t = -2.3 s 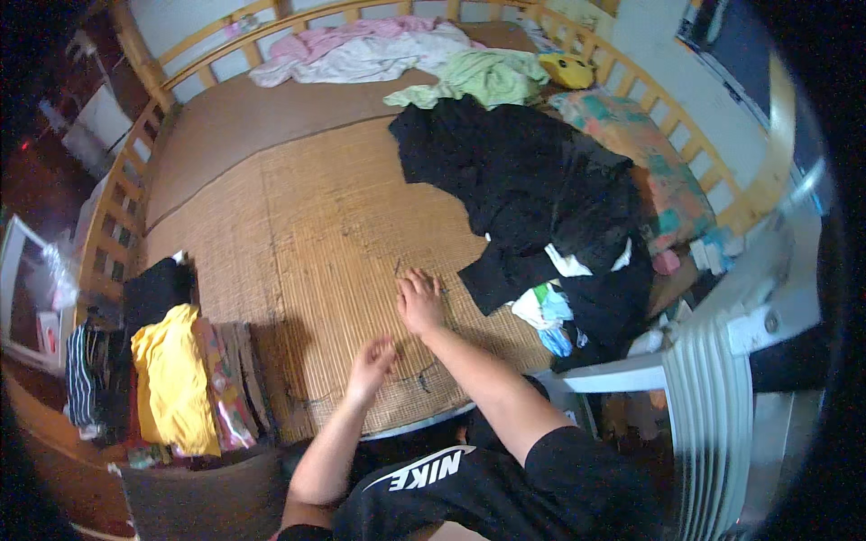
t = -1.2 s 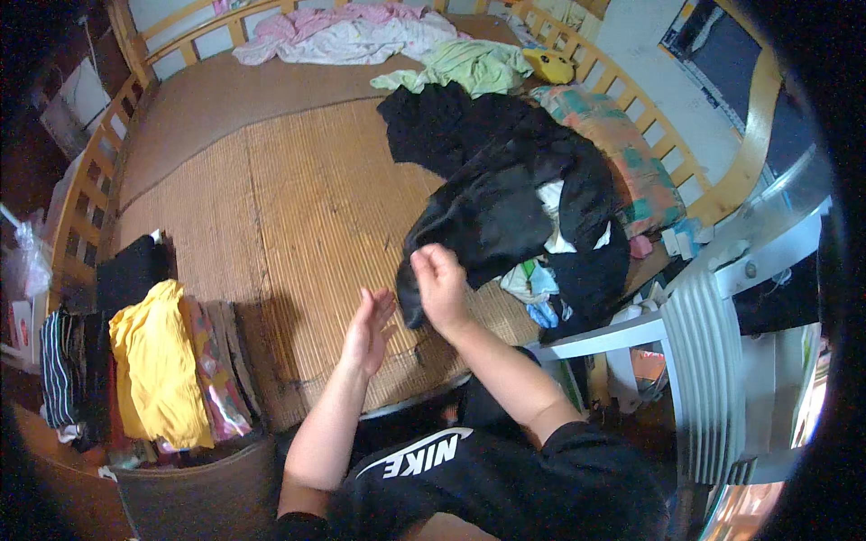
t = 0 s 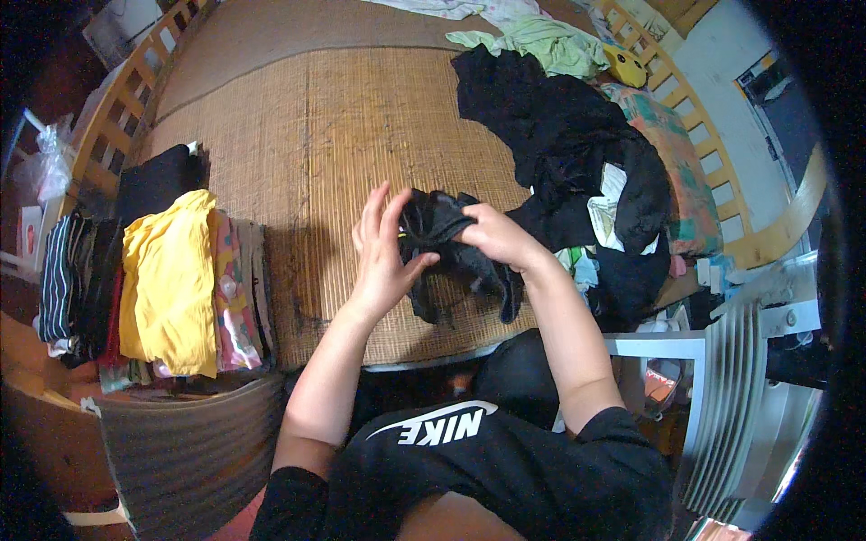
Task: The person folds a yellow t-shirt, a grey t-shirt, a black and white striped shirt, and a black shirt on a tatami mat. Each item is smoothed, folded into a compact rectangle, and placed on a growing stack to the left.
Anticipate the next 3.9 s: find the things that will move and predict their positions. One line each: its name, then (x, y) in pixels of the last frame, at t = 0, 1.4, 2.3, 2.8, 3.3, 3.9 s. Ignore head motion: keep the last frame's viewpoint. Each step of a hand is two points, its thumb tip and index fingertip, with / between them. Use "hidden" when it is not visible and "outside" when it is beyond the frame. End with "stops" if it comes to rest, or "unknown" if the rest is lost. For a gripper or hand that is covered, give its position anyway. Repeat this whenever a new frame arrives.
black satin shorts: (453, 250) (381, 207) outside (384, 132) (385, 214) (390, 182)
left hand: (428, 251)/(405, 199) (445, 266)/(446, 232) outside (324, 212)/(327, 207) (373, 319)/(373, 291) (452, 137)/(450, 123)
right hand: (447, 234)/(441, 230) (461, 238)/(445, 217) outside (461, 195)/(453, 175) (464, 289)/(458, 271) (437, 209)/(458, 197)

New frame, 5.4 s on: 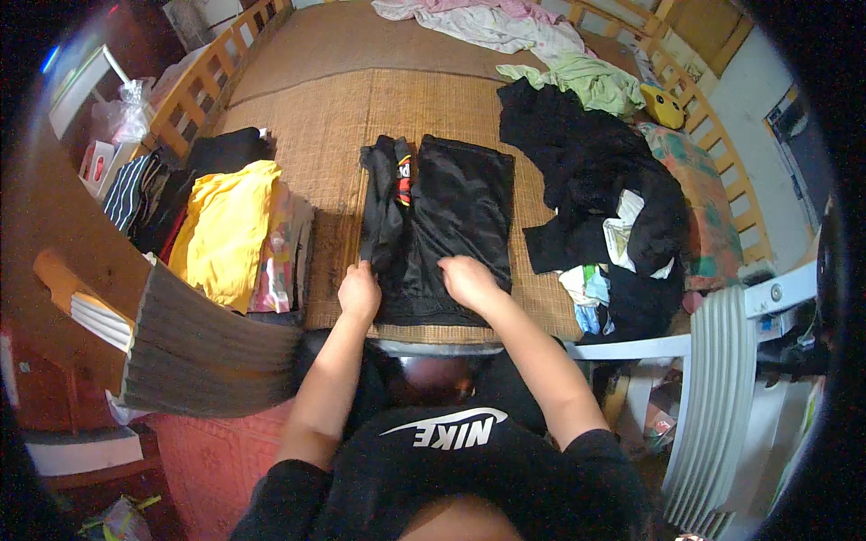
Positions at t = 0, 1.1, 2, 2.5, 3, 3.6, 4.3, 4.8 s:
black satin shorts: (436, 230) (418, 239) (424, 226) (448, 227) (448, 224) (462, 223) stops
left hand: (374, 274)/(366, 270) (378, 289)/(378, 280) (396, 304)/(403, 282) (438, 316)/(465, 291) (442, 320)/(466, 293) (472, 329)/(494, 292) (469, 335)/(485, 284) (451, 336)/(475, 288)
right hand: (447, 272)/(444, 267) (389, 183)/(410, 165) (402, 136)/(405, 146) (493, 189)/(495, 194) (484, 168)/(481, 171) (522, 171)/(523, 176) (503, 245)/(525, 233) (515, 296)/(516, 270)

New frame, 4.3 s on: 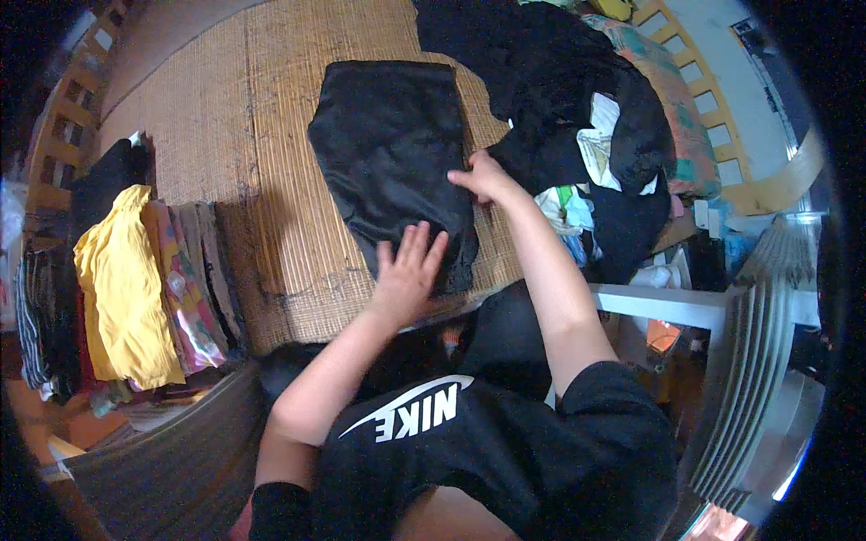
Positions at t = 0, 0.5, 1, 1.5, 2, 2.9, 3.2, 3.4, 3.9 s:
black satin shorts: (395, 165) (396, 169) (406, 179) (405, 194) stops
left hand: (438, 299)/(444, 236) (417, 303)/(431, 241) (428, 305)/(443, 271) (325, 167)/(307, 164) (343, 175)/(327, 172) (346, 175)/(328, 169) (341, 171)/(332, 157) (335, 164)/(347, 134) (328, 163)/(339, 127)
right hand: (452, 176)/(474, 155) (482, 238)/(477, 208) (480, 298)/(462, 275) (426, 149)/(422, 128) (430, 91)/(440, 77) (372, 84)/(379, 76) (350, 88)/(356, 83) (367, 88)/(371, 87) (363, 106)/(349, 93)

